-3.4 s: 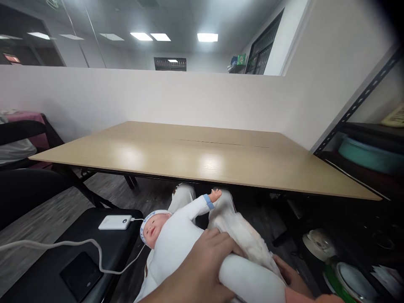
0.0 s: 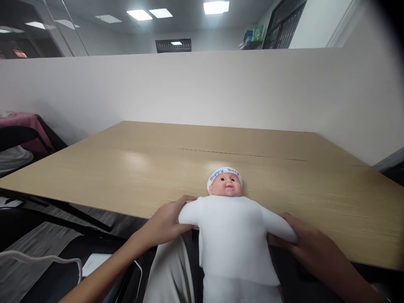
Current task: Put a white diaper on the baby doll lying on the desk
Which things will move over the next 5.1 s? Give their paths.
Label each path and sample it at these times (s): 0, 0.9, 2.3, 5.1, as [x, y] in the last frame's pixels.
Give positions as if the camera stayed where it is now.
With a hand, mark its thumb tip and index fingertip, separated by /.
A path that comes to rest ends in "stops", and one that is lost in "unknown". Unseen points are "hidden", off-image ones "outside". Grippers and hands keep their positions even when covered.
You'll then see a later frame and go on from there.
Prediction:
baby doll in white clothes: [235, 248] [226, 170] [224, 153] [224, 153]
white diaper with orange print: hidden [244, 257] [244, 257] [225, 238]
left hand: [196, 226]/[197, 201] [202, 167]/[193, 164] [199, 154]/[192, 146] [198, 246]/[203, 246]

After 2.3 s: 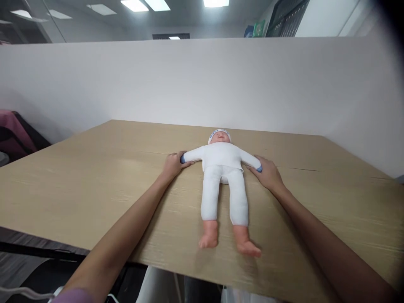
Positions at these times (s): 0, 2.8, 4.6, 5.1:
baby doll in white clothes: [223, 164] [224, 167] [216, 154] [212, 151]
white diaper with orange print: [243, 296] outside hidden hidden
left hand: [194, 162]/[186, 153] outside [248, 160]/[260, 141] [243, 175]/[253, 157]

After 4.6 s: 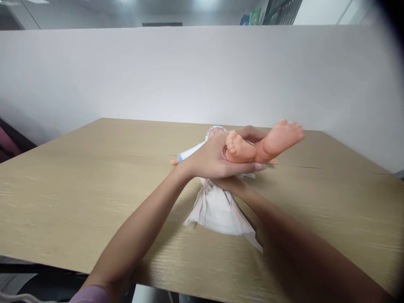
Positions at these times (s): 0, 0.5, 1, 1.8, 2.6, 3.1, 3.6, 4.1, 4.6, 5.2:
baby doll in white clothes: [221, 158] [217, 155] [224, 170] stops
white diaper with orange print: hidden hidden [226, 222] [221, 214] [227, 192] [223, 169] [223, 174] [223, 180] [221, 180] [224, 185]
left hand: [261, 166]/[274, 143] [255, 184]/[265, 162] [211, 220]/[219, 206] [182, 223]/[202, 217] [210, 182]/[211, 184] [216, 150]/[216, 151] unknown

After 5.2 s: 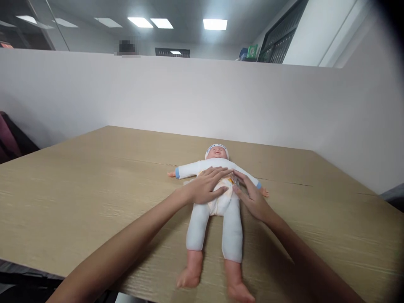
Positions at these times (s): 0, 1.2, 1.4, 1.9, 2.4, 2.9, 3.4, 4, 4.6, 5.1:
left hand: [230, 189]/[236, 172] [242, 197]/[236, 181] [242, 198]/[236, 181] [243, 196]/[233, 166] [238, 198]/[235, 170] [189, 186]/[184, 186] [185, 184]/[174, 189] [209, 172]/[206, 178] [210, 166]/[206, 176] [206, 175]/[204, 173]
right hand: [235, 187]/[234, 174] [247, 198]/[254, 200] [252, 192]/[257, 199] [230, 177]/[235, 183] [235, 197]/[230, 180] [224, 188]/[218, 174] [203, 180]/[204, 168] [202, 181]/[202, 166] [211, 173]/[204, 164] [215, 174]/[211, 160]

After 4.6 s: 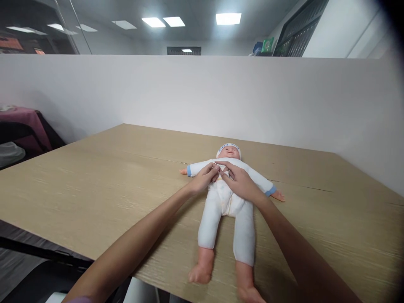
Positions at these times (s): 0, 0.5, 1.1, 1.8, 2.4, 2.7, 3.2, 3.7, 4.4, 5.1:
left hand: [222, 165]/[217, 175] [217, 174]/[214, 171] [227, 213]/[223, 218] [226, 206]/[214, 209] [223, 204]/[217, 207] [221, 205]/[215, 205] [222, 199]/[210, 188] [222, 205]/[213, 194] [219, 196]/[218, 195] [218, 190]/[213, 196]
right hand: [222, 172]/[215, 163] [226, 174]/[222, 159] [233, 204]/[234, 201] [232, 210]/[234, 214] [230, 217]/[232, 208] [230, 214]/[233, 209] [237, 204]/[244, 204] [234, 206]/[235, 210] [234, 204]/[236, 206] [238, 200]/[240, 205]

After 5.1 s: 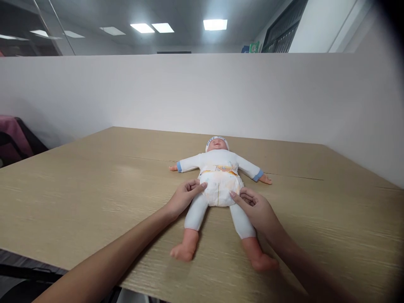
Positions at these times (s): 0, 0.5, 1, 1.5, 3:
baby doll in white clothes: [218, 170] [218, 170] [218, 170] [219, 172] outside
left hand: [209, 184]/[205, 191] [208, 184]/[205, 189] [198, 178]/[199, 179] [191, 176]/[186, 170] [188, 293]/[173, 272]
right hand: [231, 193]/[233, 199] [230, 193]/[236, 200] [241, 185]/[243, 188] [253, 183]/[255, 176] [290, 240]/[278, 218]

